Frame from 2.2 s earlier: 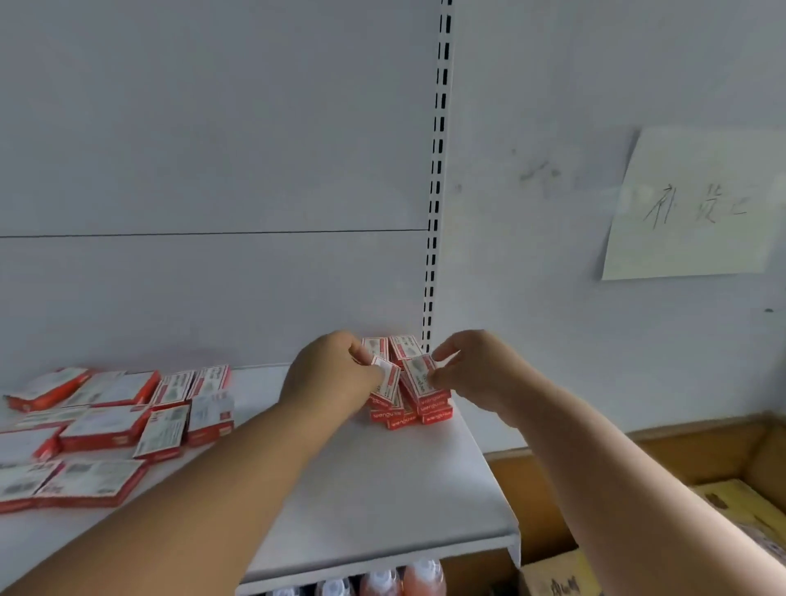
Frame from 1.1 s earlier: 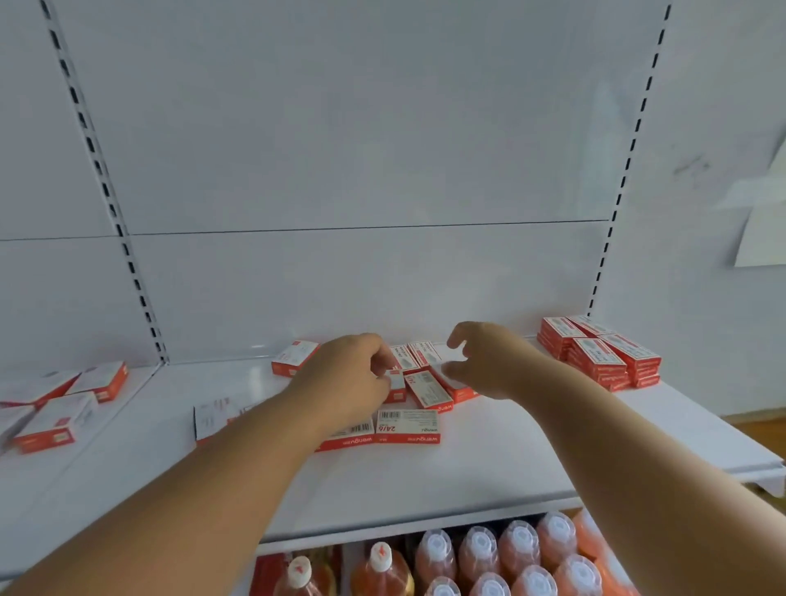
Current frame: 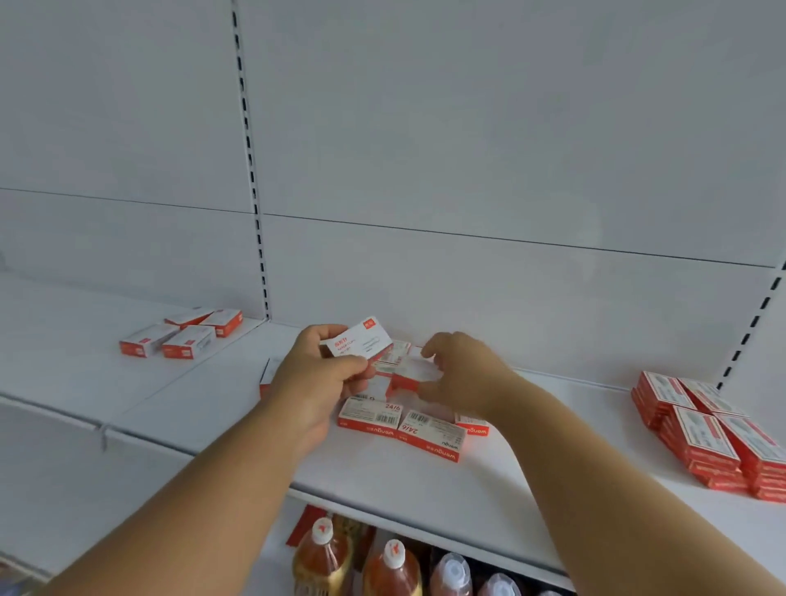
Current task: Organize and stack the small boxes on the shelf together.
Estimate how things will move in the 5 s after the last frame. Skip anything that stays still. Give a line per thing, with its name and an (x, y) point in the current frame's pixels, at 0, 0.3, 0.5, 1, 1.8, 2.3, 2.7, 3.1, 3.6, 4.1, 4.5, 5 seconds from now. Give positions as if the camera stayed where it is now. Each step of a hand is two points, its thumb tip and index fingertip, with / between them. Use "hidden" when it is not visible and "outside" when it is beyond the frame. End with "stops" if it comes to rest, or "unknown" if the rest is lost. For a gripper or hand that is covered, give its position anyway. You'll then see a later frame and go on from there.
white and orange paper clip box: (357, 342) (386, 313) (382, 320) (290, 292) (180, 299) (182, 305) stops
white and orange paper clip box: (416, 372) (447, 329) (445, 321) (348, 305) (215, 306) stops
red and white staple box: (312, 389) (312, 389) (312, 389) (312, 389) (312, 389) (312, 389) (312, 389) (312, 389) (320, 343) (313, 328) (292, 313) (296, 306)
red and white staple box: (372, 367) (372, 367) (372, 367) (372, 367) (372, 367) (372, 367) (372, 367) (372, 367) (372, 367) (372, 367) (357, 358) (358, 320)
left hand: (363, 365)/(353, 333) (384, 320)/(384, 330) (360, 312)/(381, 337) (285, 288)/(310, 296) (179, 291)/(178, 296) (196, 302)/(181, 298) (277, 369)/(280, 349) (293, 380)/(308, 341) (313, 335)/(326, 314) (301, 319)/(306, 301) (280, 305)/(279, 287) (291, 319)/(286, 287)
right hand: (406, 387)/(422, 355) (466, 328)/(440, 330) (460, 309)/(435, 319) (338, 302)/(333, 301) (212, 293)/(229, 308) (219, 292)/(228, 300) (290, 374)/(309, 356) (303, 406)/(313, 352) (323, 382)/(348, 330) (343, 362)/(380, 366) (342, 359)/(380, 350) (354, 331)/(357, 324)

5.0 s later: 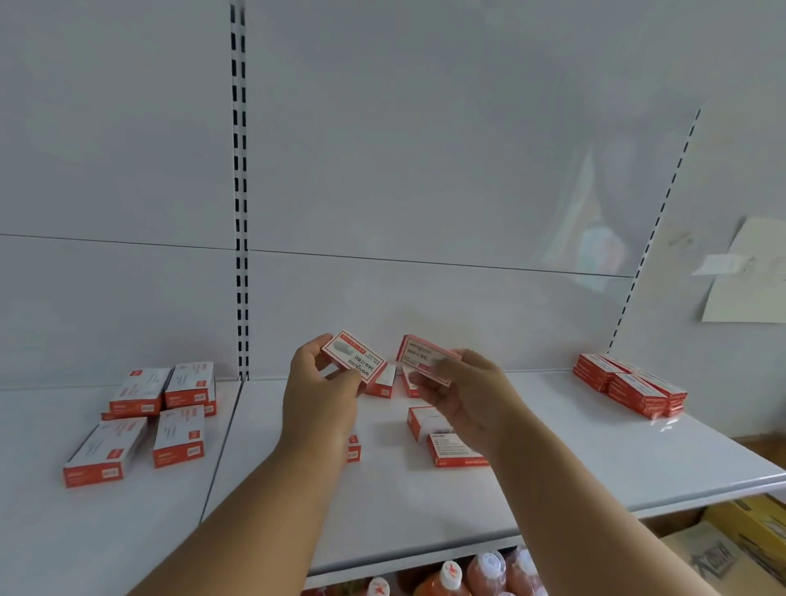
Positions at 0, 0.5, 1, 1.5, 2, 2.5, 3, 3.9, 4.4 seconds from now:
red and white staple box: (354, 356) (552, 354) (608, 353) (603, 358) stops
red and white staple box: (427, 359) (597, 358) (627, 351) (628, 360) stops
white and orange paper clip box: (382, 380) (382, 380) (382, 380) (382, 380) (382, 380) (393, 370) (407, 331) (412, 457) (333, 350)
white and orange paper clip box: (450, 386) (450, 386) (450, 386) (450, 386) (449, 385) (449, 384) (460, 333) (446, 354) (393, 333)
left hand: (353, 372)/(337, 337) (545, 360)/(538, 328) (604, 353)/(610, 340) (602, 349)/(584, 332) (499, 365)/(497, 348) (407, 372)/(401, 357) (410, 334)/(404, 313) (433, 410)/(428, 417) (324, 352)/(336, 340)
right hand: (429, 370)/(429, 363) (596, 352)/(587, 328) (625, 336)/(626, 339) (612, 335)/(611, 338) (522, 330)/(524, 334) (447, 389)/(434, 361) (457, 343)/(451, 327) (447, 351)/(439, 349) (398, 336)/(386, 329)

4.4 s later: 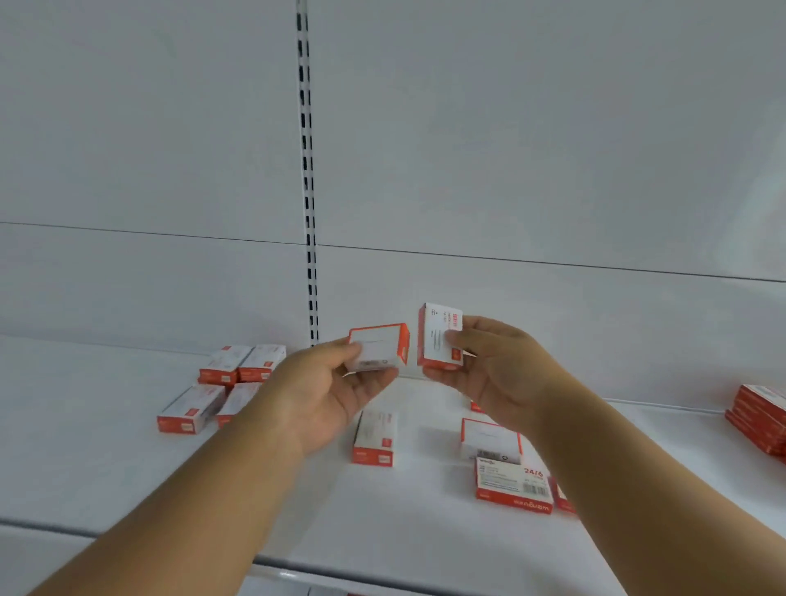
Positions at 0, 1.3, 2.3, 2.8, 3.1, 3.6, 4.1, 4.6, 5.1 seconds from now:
white and orange paper clip box: (378, 347) (199, 389) stops
white and orange paper clip box: (441, 335) (240, 389) stops
white and orange paper clip box: (491, 440) hidden (420, 336) (317, 334) (287, 334) (202, 329) (220, 333) (224, 350) (225, 349)
white and orange paper clip box: (375, 437) (375, 437) (375, 437) (365, 384) (345, 351) (253, 340) (257, 342) (264, 349) (262, 350)
left hand: (364, 348)/(379, 337) (343, 421)/(360, 394) (410, 356)/(429, 348) (284, 329)/(317, 336) (257, 326)/(285, 331) (175, 324)/(185, 331) (203, 316)/(203, 331) (214, 323)/(190, 333) (363, 380)/(352, 367)
right hand: (447, 340)/(434, 331) (413, 400)/(398, 392) (467, 388)/(474, 361) (348, 370)/(366, 384) (371, 314)/(313, 367) (247, 323)/(251, 327) (250, 337)/(255, 319) (265, 324)/(274, 328) (408, 408)/(408, 388)

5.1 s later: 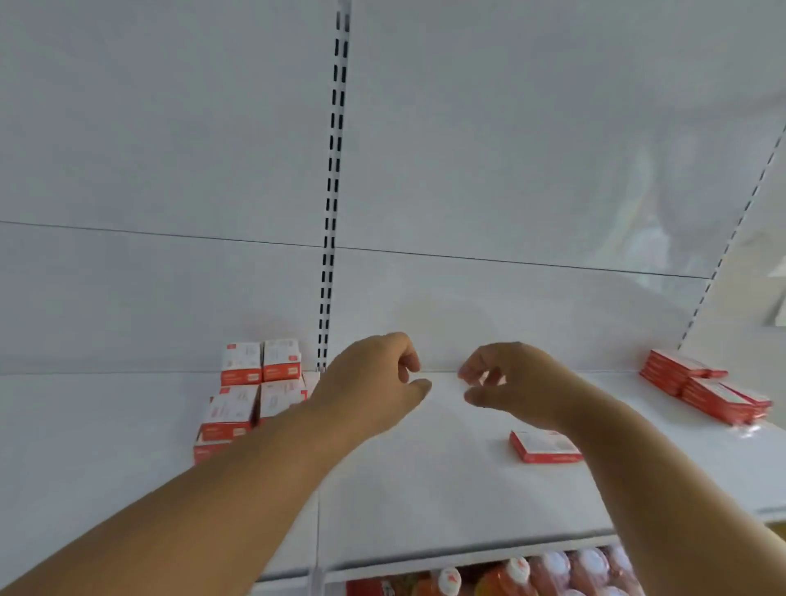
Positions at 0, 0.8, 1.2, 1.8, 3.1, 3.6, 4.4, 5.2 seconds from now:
red and white staple box: (545, 446) (476, 343) (448, 347) (518, 345) (722, 385) stops
red and white staple box: (486, 377) (486, 377) (473, 354) (569, 340) (747, 387) stops
red and white staple box: (582, 412) (582, 412) (582, 412) (582, 412) (582, 412) (582, 412) (520, 357) (512, 355)
red and white staple box: (564, 381) (564, 381) (564, 381) (564, 381) (564, 381) (564, 381) (564, 381) (578, 350)
left hand: (429, 377)/(415, 366) (479, 354)/(481, 352) (455, 362)/(452, 351) (528, 359)/(524, 351) (728, 376)/(722, 381) (622, 386)/(620, 376) (519, 364)/(524, 359) (524, 366)/(509, 346)
right hand: (463, 397)/(460, 380) (513, 322)/(502, 332) (493, 350)/(489, 349) (565, 349)/(585, 338) (743, 372)/(760, 377) (639, 362)/(644, 364) (576, 354)/(572, 354) (578, 356)/(567, 347)

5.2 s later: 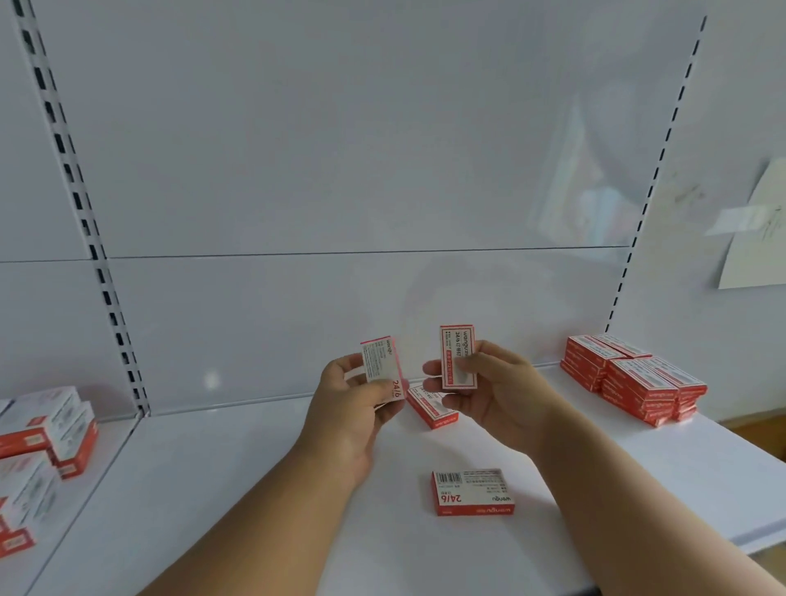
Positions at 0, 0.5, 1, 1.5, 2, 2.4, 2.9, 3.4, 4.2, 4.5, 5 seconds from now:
red and white staple box: (383, 370) (405, 366) (578, 336) (600, 345) stops
red and white staple box: (458, 356) (466, 353) (630, 320) (629, 343) stops
red and white staple box: (472, 492) (472, 492) (472, 492) (472, 492) (472, 492) (471, 491) (433, 412) (373, 379) (425, 375) (591, 360) (656, 366)
red and white staple box: (431, 404) (431, 404) (431, 404) (431, 404) (431, 404) (431, 404) (430, 392) (430, 380) (482, 366) (647, 347) (693, 367)
left hand: (390, 384)/(375, 359) (389, 359)/(413, 361) (577, 332)/(581, 337) (603, 334)/(598, 342) (568, 351)/(549, 331) (422, 420)/(419, 410) (407, 406)/(411, 415) (377, 411)/(372, 378) (415, 381)/(422, 382) (587, 366)/(584, 373) (669, 367)/(654, 384)
right hand: (455, 365)/(443, 354) (469, 356)/(455, 352) (628, 316)/(632, 313) (626, 332)/(641, 336) (583, 320)/(598, 323) (465, 479)/(466, 453) (435, 430)/(434, 393) (434, 398)/(440, 366) (485, 371)/(496, 365) (641, 347)/(657, 354) (685, 356)/(706, 368)

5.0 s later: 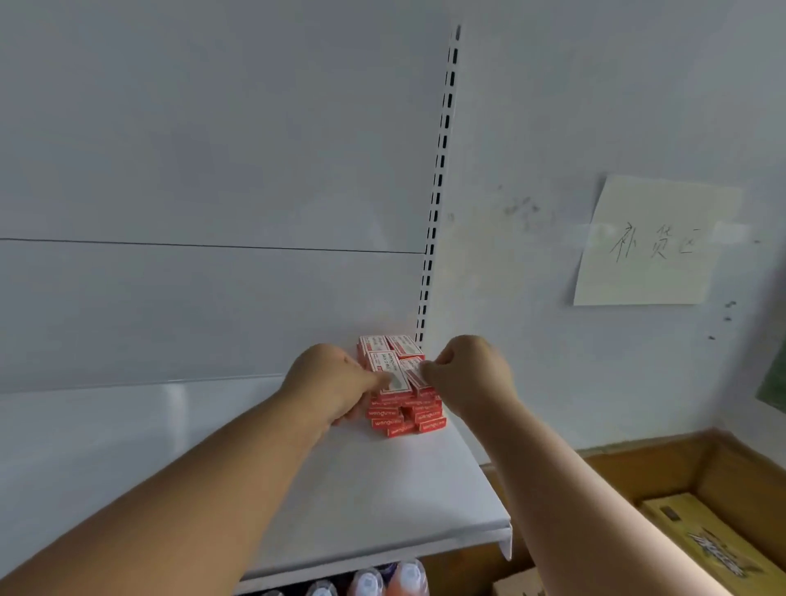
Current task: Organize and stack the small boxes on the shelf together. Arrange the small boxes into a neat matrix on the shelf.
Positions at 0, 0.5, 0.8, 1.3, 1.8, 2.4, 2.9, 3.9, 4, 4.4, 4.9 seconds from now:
left hand: (393, 373)/(370, 390) (291, 375)/(273, 371) outside outside outside outside outside outside outside outside outside
right hand: (432, 364)/(442, 376) (332, 330)/(336, 320) outside outside outside outside outside outside outside outside outside

